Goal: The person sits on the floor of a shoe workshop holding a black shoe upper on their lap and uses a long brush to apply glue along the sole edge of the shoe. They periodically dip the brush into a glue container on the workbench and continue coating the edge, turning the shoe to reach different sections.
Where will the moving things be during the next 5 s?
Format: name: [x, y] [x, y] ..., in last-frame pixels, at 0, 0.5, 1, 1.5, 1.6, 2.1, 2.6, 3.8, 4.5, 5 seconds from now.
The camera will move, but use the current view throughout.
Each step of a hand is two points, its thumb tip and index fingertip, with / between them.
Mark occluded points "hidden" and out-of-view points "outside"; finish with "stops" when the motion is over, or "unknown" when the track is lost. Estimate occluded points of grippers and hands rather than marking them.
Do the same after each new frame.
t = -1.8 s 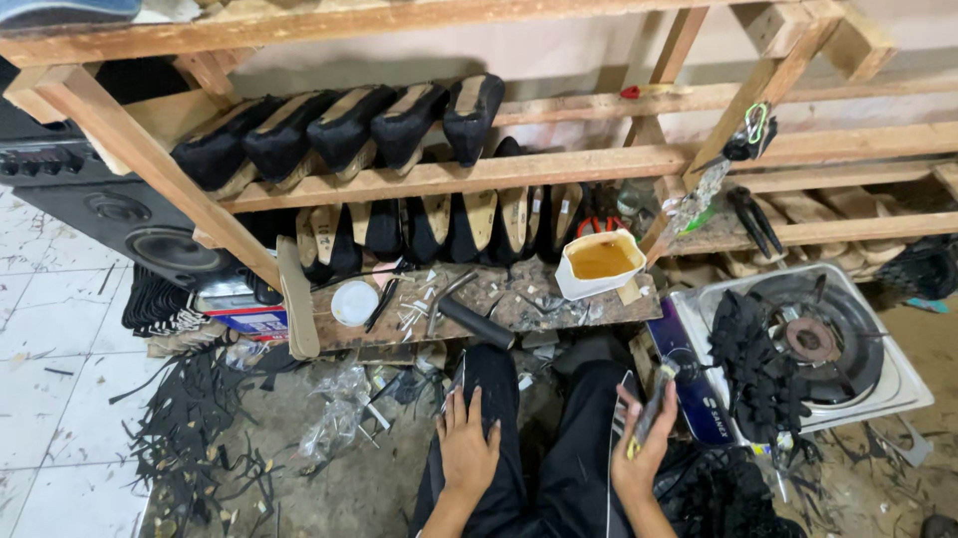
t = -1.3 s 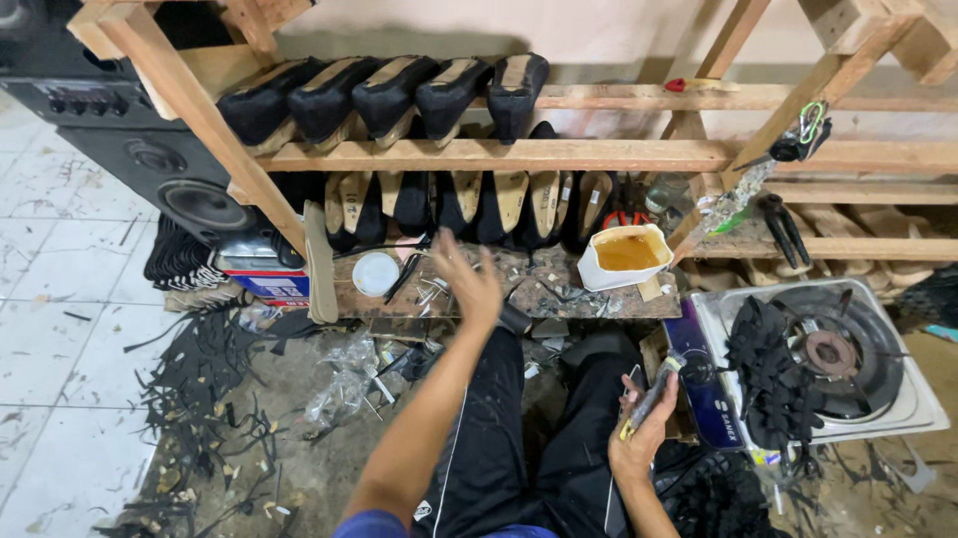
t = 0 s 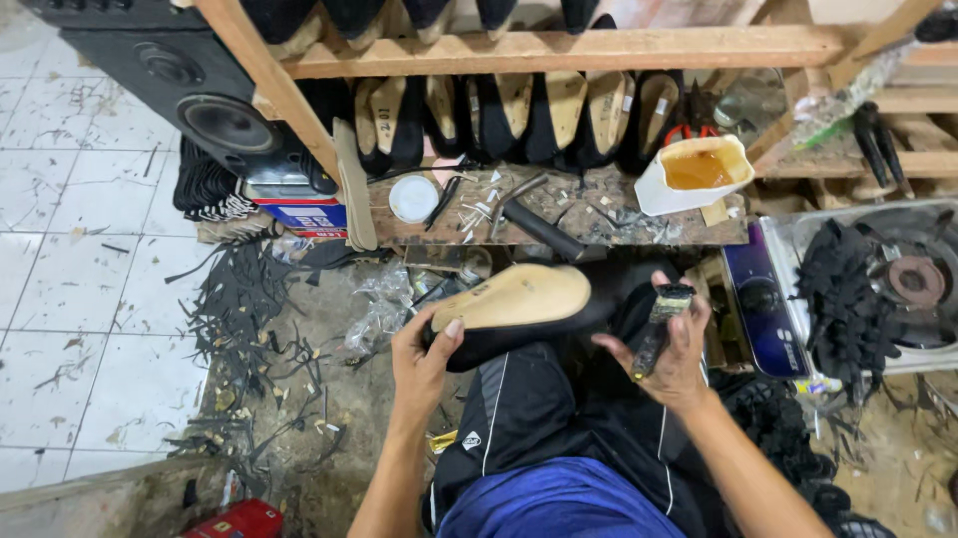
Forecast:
long glue brush with yellow handle end: [656, 332] [688, 399] [733, 321] [738, 159] [728, 155] [741, 148] [800, 293] [745, 376] [720, 421] [701, 461]
black shoe upper on a wooden last: [512, 311] [562, 341] [521, 293] [511, 367] [507, 369] [498, 363] [573, 328] [591, 333] [586, 327] [586, 325]
left hand: [457, 323]/[463, 302] [458, 284]/[506, 285] [474, 311]/[543, 279] [467, 359]/[514, 331] [461, 356]/[515, 333] [455, 343]/[512, 330] [530, 305]/[591, 300] [556, 330]/[578, 295] [549, 323]/[569, 285] [553, 320]/[575, 280]
right hand: [609, 335]/[678, 317] [686, 389]/[691, 365] [662, 311]/[714, 262] [711, 176]/[723, 169] [703, 176]/[722, 176] [714, 185]/[730, 181] [695, 288]/[706, 273] [661, 323]/[676, 306] [654, 360]/[667, 348] [650, 378]/[648, 361]

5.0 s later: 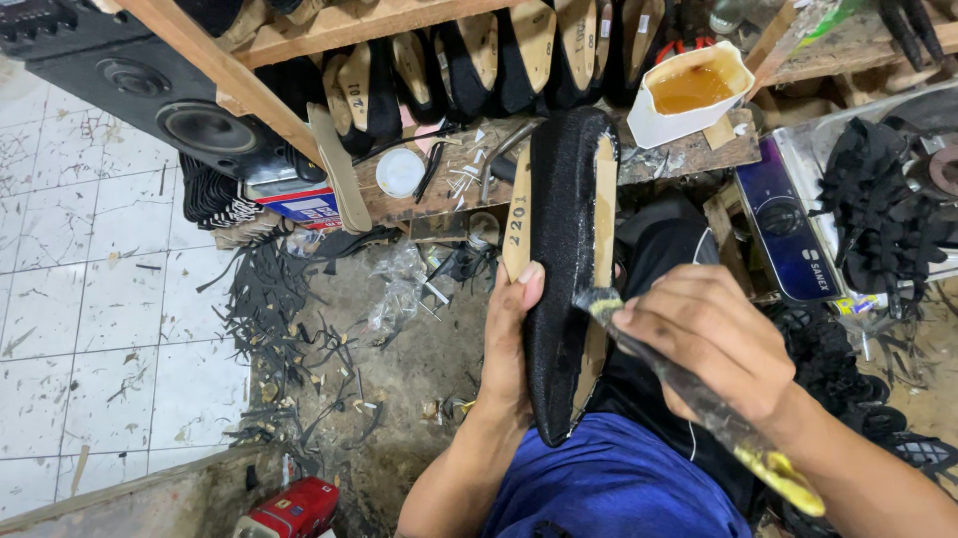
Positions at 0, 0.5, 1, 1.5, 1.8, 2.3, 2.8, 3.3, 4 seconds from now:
long glue brush with yellow handle end: [696, 396] [692, 405] [691, 444] [717, 60] [751, 41] [752, 232] [747, 277] [749, 273] [725, 375]
black shoe upper on a wooden last: [566, 273] [565, 272] [559, 268] [538, 295] [532, 280] [560, 242] [558, 248] stops
left hand: [534, 274]/[558, 229] [533, 270]/[558, 230] [531, 271]/[553, 239] [498, 289]/[505, 236] [488, 280]/[498, 232] [528, 258]/[526, 192] [541, 280]/[523, 192] [540, 285]/[524, 194] [530, 266]/[527, 189]
right hand: [639, 318]/[631, 302] [633, 362]/[627, 317] [650, 389]/[630, 354] [692, 89]/[712, 85] [720, 88]/[742, 82] [657, 238]/[661, 219] [634, 288]/[637, 263] [642, 283]/[639, 256] [642, 333]/[634, 309]

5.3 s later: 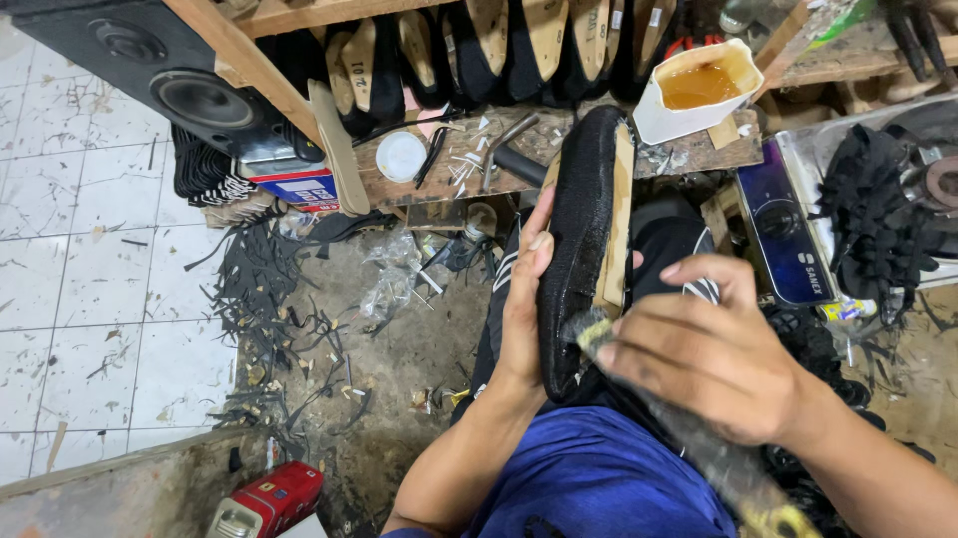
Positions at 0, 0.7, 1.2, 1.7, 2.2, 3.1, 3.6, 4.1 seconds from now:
long glue brush with yellow handle end: [692, 433] [713, 395] [843, 61] [730, 61] [774, 52] [789, 303] [791, 261] [801, 324]
black shoe upper on a wooden last: [587, 251] [582, 256] [550, 312] [516, 294] [510, 283] [599, 235] [589, 242] [588, 244]
left hand: [538, 239]/[556, 186] [540, 241]/[557, 189] [508, 294]/[544, 270] [527, 351]/[486, 274] [534, 325]/[467, 261] [629, 297]/[578, 253] [634, 298]/[583, 252] [629, 313]/[588, 252]
right hand: [624, 376]/[618, 352] [637, 388]/[610, 368] [769, 87]/[773, 89] [706, 95]/[729, 92] [740, 95]/[770, 94] [670, 291]/[675, 262] [674, 282]/[679, 254] [675, 320]/[684, 289]

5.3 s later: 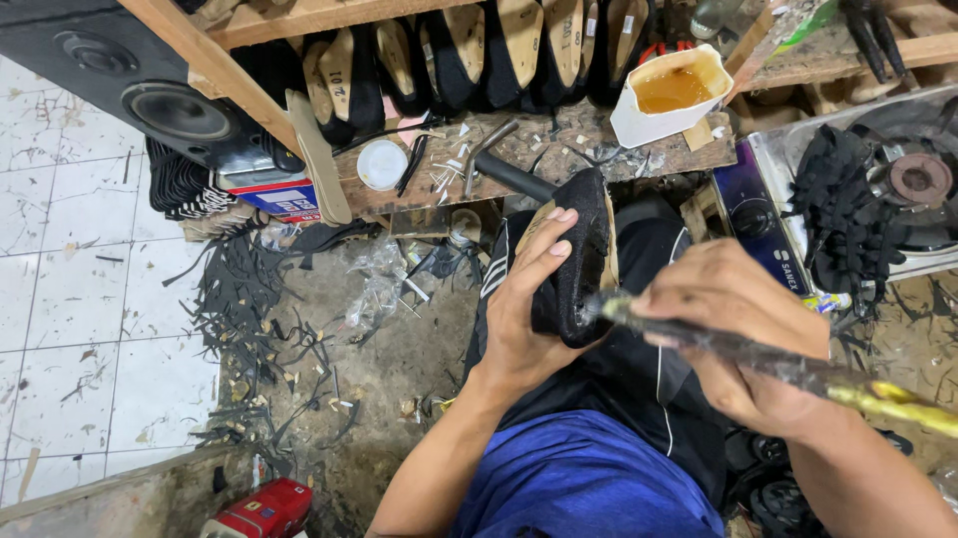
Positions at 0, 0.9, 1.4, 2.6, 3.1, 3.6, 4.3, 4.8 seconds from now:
long glue brush with yellow handle end: [771, 363] [756, 378] [745, 400] [756, 382] [741, 375] [742, 374] [719, 317] [823, 254]
black shoe upper on a wooden last: [575, 257] [584, 266] [586, 273] [607, 325] [613, 330] [611, 343] [573, 333] [526, 357]
left hand: [620, 311]/[564, 246] [625, 324]/[569, 242] [616, 328]/[570, 241] [628, 374]/[588, 255] [622, 380]/[596, 258] [604, 376]/[592, 266] [542, 354]/[559, 274] [449, 345]/[584, 277]
right hand: [659, 321]/[652, 301] [649, 325]/[653, 298] [621, 343]/[632, 317] [652, 326]/[642, 287] [631, 324]/[639, 290] [649, 328]/[637, 305] [625, 317]/[608, 290] [806, 287]/[816, 257]

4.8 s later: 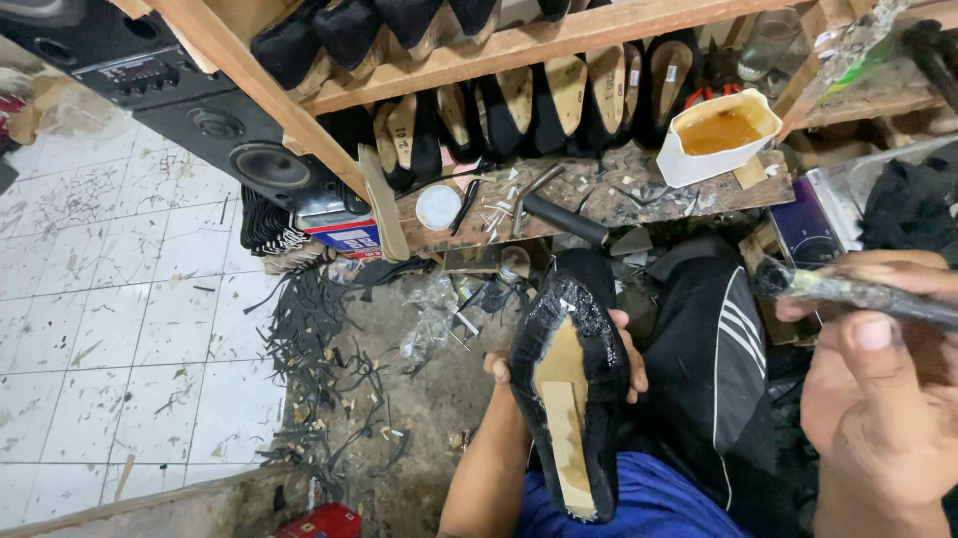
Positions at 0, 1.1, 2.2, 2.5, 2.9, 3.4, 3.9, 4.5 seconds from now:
long glue brush with yellow handle end: [876, 296] [776, 105] [793, 248] [819, 254] [806, 267] [796, 330] [808, 278] [808, 290]
black shoe upper on a wooden last: [569, 392] [544, 375] [615, 354] [611, 364] [602, 369] [607, 372] stops
left hand: [494, 377]/[628, 314] [495, 369]/[541, 339] [597, 385]/[581, 313] [588, 404]/[579, 319] [580, 409]/[581, 311] [573, 396]/[586, 307] stops
right hand: [859, 329]/[869, 299] [747, 136]/[777, 133] [683, 256]/[693, 228] [692, 262]/[700, 235] [682, 278]/[681, 249] [674, 321]/[672, 282] [690, 289]/[690, 255] [690, 300]/[684, 268]

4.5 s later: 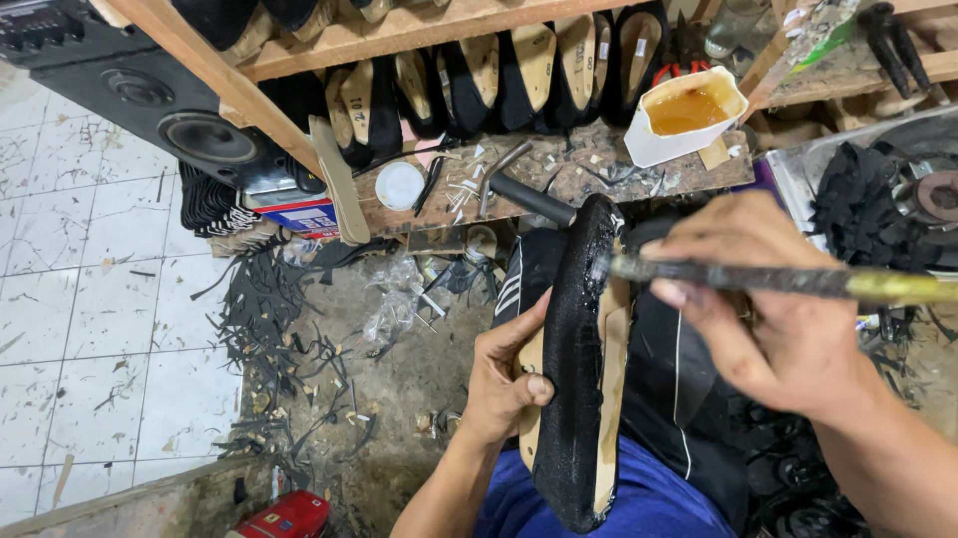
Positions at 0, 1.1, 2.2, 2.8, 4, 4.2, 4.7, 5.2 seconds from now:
long glue brush with yellow handle end: [778, 279] [714, 418] [743, 252] [785, 160] [713, 257] [745, 225] [769, 235] [701, 327]
black shoe upper on a wooden last: [579, 363] [577, 360] [577, 361] [568, 348] [572, 292] [575, 304] [573, 318] [567, 314]
left hand: [549, 388]/[559, 295] [542, 359]/[556, 284] [545, 360]/[565, 282] [520, 328]/[547, 286] [545, 316]/[544, 254] [547, 336]/[547, 258] [544, 356]/[546, 269] [538, 351]/[539, 265]
right hand: [663, 289]/[657, 257] [629, 349]/[623, 317] [648, 326]/[638, 301] [677, 211]/[700, 209] [627, 263]/[624, 233] [639, 249]/[641, 220] [647, 255]/[642, 228] [635, 308]/[620, 285]

